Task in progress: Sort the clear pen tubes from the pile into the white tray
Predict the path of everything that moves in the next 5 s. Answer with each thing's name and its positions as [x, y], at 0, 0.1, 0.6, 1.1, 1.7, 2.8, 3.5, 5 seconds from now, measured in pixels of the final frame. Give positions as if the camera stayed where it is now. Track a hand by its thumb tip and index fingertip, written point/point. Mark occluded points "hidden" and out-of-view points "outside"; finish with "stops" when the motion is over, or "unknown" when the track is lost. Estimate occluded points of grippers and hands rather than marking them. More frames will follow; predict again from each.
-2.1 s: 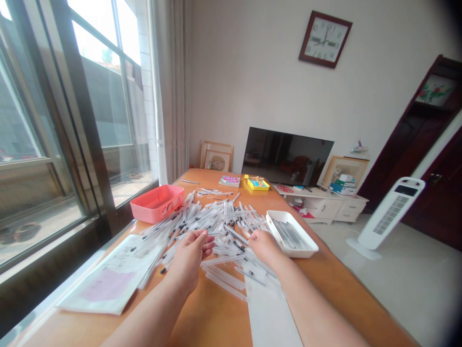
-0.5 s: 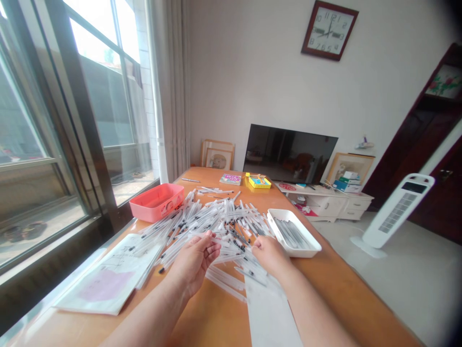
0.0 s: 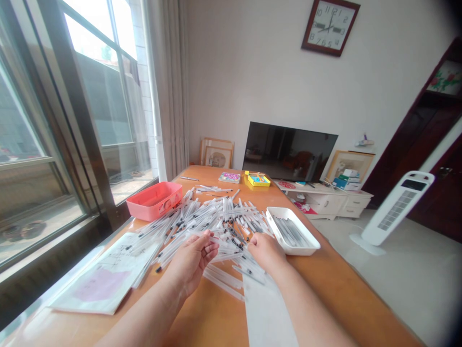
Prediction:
clear pen tube: [205, 235] [205, 235] [206, 236] [205, 235] [193, 232] [209, 239] stops
thin black ink refill: hidden hidden hidden [242, 232] [233, 242] [229, 242] [228, 245] hidden
left hand: [211, 233]/[212, 236] [211, 233]/[212, 236] [212, 234]/[212, 235] [210, 233]/[211, 235] [194, 227]/[196, 231] [216, 238]/[217, 241] [215, 238]/[219, 244] [211, 235]/[214, 241]
right hand: [253, 244]/[253, 248] [253, 245]/[253, 249] [250, 243]/[250, 245] [250, 239]/[249, 242] [249, 249]/[246, 253] [239, 250]/[236, 249] [242, 243]/[240, 248] [248, 242]/[249, 244]

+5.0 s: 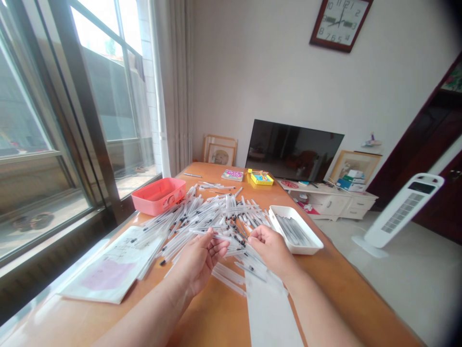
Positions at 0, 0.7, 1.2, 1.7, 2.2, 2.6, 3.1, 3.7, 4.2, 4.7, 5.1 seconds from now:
clear pen tube: [213, 234] [215, 236] [214, 236] [215, 236] [214, 234] [217, 234] [217, 236] [217, 235] [220, 235] [222, 237] [225, 238]
left hand: [214, 230]/[217, 236] [216, 231]/[220, 237] [218, 232]/[220, 237] [216, 231]/[219, 237] [218, 231]/[220, 236] [220, 231]/[224, 236] [219, 232]/[225, 236] [220, 232]/[226, 234] [220, 232]/[224, 236] [224, 234]/[228, 235] [226, 236]/[227, 234]
right hand: [251, 238]/[252, 241] [239, 245]/[238, 246] [238, 245]/[237, 246] [237, 243]/[236, 243] [240, 234]/[239, 248] [240, 236]/[239, 253] [241, 237]/[240, 250] [242, 238]/[241, 251] [241, 238]/[241, 249] [240, 241]/[239, 245] [245, 241]/[244, 247]

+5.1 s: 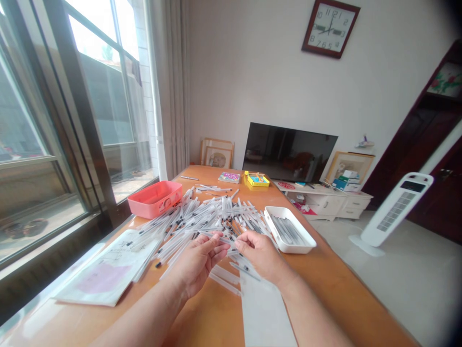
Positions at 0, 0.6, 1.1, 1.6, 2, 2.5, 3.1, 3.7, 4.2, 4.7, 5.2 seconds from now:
clear pen tube: [219, 239] [220, 241] [255, 228] [251, 230] [254, 223] [245, 225] [230, 227] [243, 224] [238, 224] [235, 226] [234, 229]
clear pen cap: hidden hidden hidden hidden hidden hidden [212, 216] [219, 217] stops
left hand: [220, 237]/[222, 235] [221, 237]/[223, 236] [203, 225]/[199, 224] [213, 235]/[217, 237] [222, 232]/[224, 233] [226, 226]/[225, 226] [213, 212]/[212, 212] [221, 217]/[218, 215] [220, 214]/[218, 216] [221, 215]/[223, 214] [224, 216]/[226, 214]
right hand: [239, 242]/[238, 248] [234, 244]/[232, 247] [255, 231]/[251, 225] [252, 230]/[249, 230] [262, 226]/[259, 224] [251, 228]/[248, 225] [240, 233]/[236, 234] [253, 228]/[250, 226] [251, 229]/[246, 228] [249, 231]/[244, 231] [242, 235]/[237, 237]

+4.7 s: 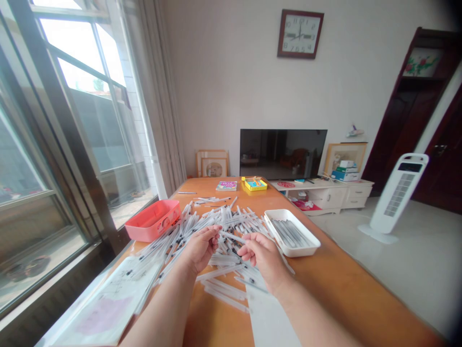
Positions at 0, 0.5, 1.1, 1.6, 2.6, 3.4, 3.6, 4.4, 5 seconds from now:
clear pen tube: [234, 238] [233, 241] [234, 241] [236, 238] [237, 238] [236, 234] [238, 237] [235, 237] [258, 223]
clear pen cap: [218, 229] [220, 231] [224, 231] [226, 229] [229, 229] [227, 226] [223, 226] [221, 222] [245, 207]
left hand: [219, 229]/[221, 227] [222, 230]/[224, 227] [225, 228]/[223, 225] [228, 225]/[226, 223] [231, 226]/[228, 223] [228, 223]/[225, 219] [224, 222]/[220, 218] [221, 223]/[218, 213] [222, 225]/[216, 218]
right hand: [248, 242]/[243, 242] [241, 247]/[237, 250] [240, 246]/[240, 254] [242, 245]/[238, 247] [245, 244]/[242, 250] [244, 242]/[242, 246] [250, 239]/[246, 240] [246, 247]/[245, 254] [265, 231]/[263, 236]

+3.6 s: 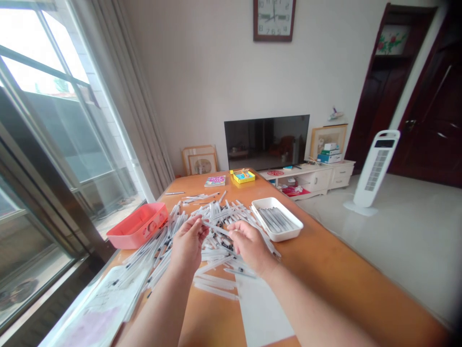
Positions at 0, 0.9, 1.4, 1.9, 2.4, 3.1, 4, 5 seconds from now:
clear pen tube: [222, 231] [218, 231] [240, 215] [248, 217] [225, 237] [271, 213] [269, 212] hidden
clear pen cap: [205, 223] [203, 219] [226, 201] hidden hidden hidden hidden hidden
left hand: [205, 219]/[203, 215] [203, 220]/[201, 211] [204, 222]/[200, 216] [217, 239]/[207, 217] [220, 236]/[224, 245] [207, 232]/[210, 236] [197, 231]/[199, 235] [203, 234]/[205, 239]
right hand: [232, 232]/[229, 233] [229, 239]/[229, 246] [247, 221]/[246, 227] [253, 224]/[250, 226] [226, 238]/[230, 240] [279, 220]/[278, 220] [279, 214]/[278, 212] [258, 242]/[258, 244]

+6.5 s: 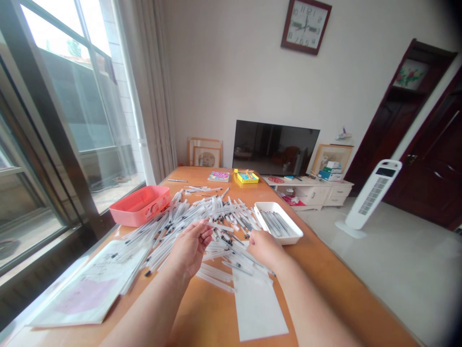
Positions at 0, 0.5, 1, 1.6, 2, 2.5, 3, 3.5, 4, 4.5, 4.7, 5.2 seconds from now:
clear pen tube: [219, 227] [219, 227] [217, 230] [207, 227] [200, 225] [212, 228] [220, 229] [220, 230] [215, 227] stops
thin black ink refill: hidden hidden hidden [240, 224] [235, 228] [232, 232] [229, 232] hidden hidden hidden hidden hidden
left hand: [207, 222]/[207, 222] [207, 223]/[207, 222] [210, 226]/[210, 226] [196, 224]/[196, 224] [187, 222]/[188, 223] [202, 224]/[201, 225] [211, 226]/[209, 228] [212, 228]/[213, 229] [206, 227]/[204, 226] stops
right hand: [254, 249]/[253, 248] [251, 249]/[251, 249] [252, 245]/[253, 248] [254, 231]/[250, 229] [257, 233]/[254, 231] [248, 234]/[246, 233] [241, 233]/[240, 232] [237, 232]/[237, 236] [247, 227]/[248, 230] [251, 237]/[244, 235] [250, 242]/[243, 237] [250, 238]/[248, 241]

